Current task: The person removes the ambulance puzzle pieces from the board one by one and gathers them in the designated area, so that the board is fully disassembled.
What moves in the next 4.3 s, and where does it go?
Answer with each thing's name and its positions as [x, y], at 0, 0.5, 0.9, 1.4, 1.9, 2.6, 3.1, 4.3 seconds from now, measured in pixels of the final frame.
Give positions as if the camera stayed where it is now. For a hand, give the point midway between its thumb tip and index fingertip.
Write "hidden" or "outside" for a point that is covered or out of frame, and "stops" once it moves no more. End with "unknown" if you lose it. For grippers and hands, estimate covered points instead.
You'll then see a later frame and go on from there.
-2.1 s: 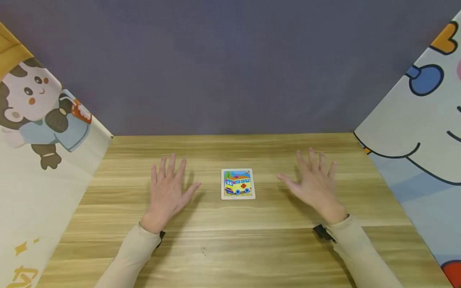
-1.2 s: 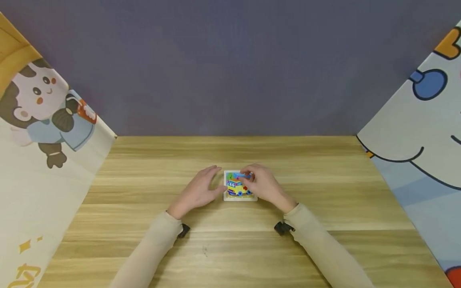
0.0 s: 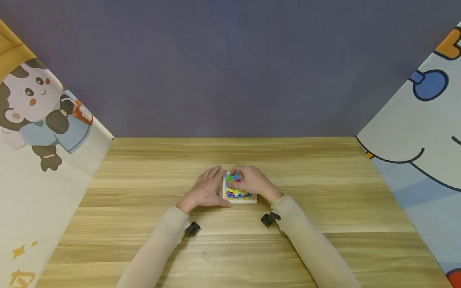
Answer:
puzzle piece with green tree: [230, 178] [230, 178] [230, 177] [229, 178] [231, 177] [237, 173] [239, 174] [266, 174]
right hand: [231, 181] [230, 181] [231, 181] [230, 182] [232, 178] [241, 173] [241, 172] [269, 176]

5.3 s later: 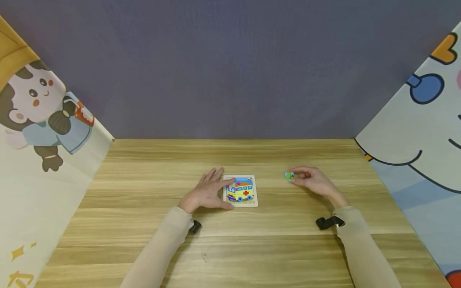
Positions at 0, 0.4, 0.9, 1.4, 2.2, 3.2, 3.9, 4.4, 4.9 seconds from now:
right hand: [293, 177] [294, 177] [293, 175] [294, 175] [292, 175] [243, 182] stops

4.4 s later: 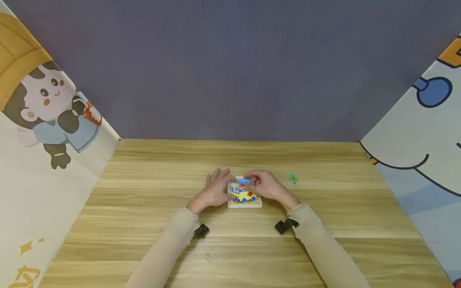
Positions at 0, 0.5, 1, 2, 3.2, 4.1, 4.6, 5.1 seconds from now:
blue puzzle piece with red siren: [244, 182] [244, 181] [243, 180] [237, 192] [240, 186] [244, 185] [257, 181] [277, 180]
right hand: [245, 184] [246, 183] [247, 181] [243, 194] [246, 185] [251, 186] [263, 180] [284, 179]

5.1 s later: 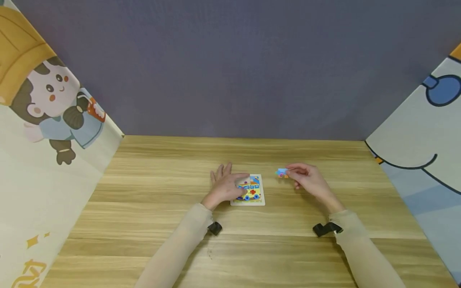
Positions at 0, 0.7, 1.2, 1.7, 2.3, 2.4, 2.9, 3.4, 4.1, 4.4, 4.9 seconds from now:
blue puzzle piece with red siren: [282, 172] [310, 169] [309, 174] stops
right hand: [290, 170] [316, 168] [317, 172] [319, 172] [316, 174] [316, 174] [316, 174] [317, 171] [264, 174] [254, 178] [253, 177]

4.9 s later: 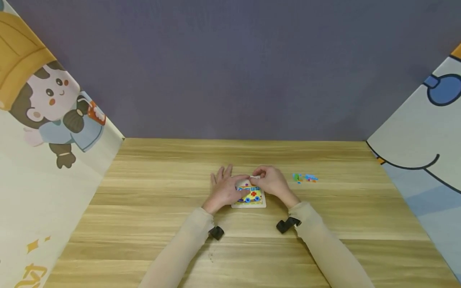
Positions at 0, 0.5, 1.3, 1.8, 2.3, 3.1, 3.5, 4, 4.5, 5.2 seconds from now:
blue and orange corner puzzle piece: [255, 178] [255, 179] [256, 178] [255, 178] [255, 178] [256, 178] [255, 178] [255, 181] [255, 187] [255, 190]
right hand: [253, 179] [254, 183] [256, 176] [255, 177] [254, 178] [254, 180] [255, 179] [256, 182] [257, 187] [258, 191]

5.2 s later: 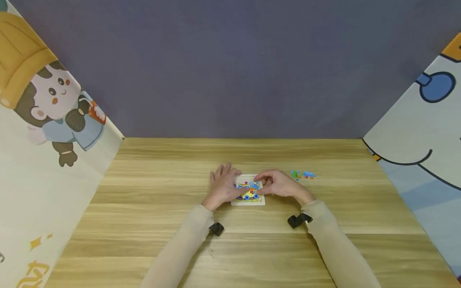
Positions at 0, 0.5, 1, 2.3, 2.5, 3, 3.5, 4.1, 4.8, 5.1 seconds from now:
blue and orange corner puzzle piece: [255, 186] [255, 186] [255, 187] [277, 189] [277, 188] [275, 190] [281, 184] [295, 172] [322, 167] [323, 172]
right hand: [257, 188] [258, 189] [258, 189] [286, 189] [279, 191] [277, 192] [284, 188] [300, 175] [326, 170] [328, 175]

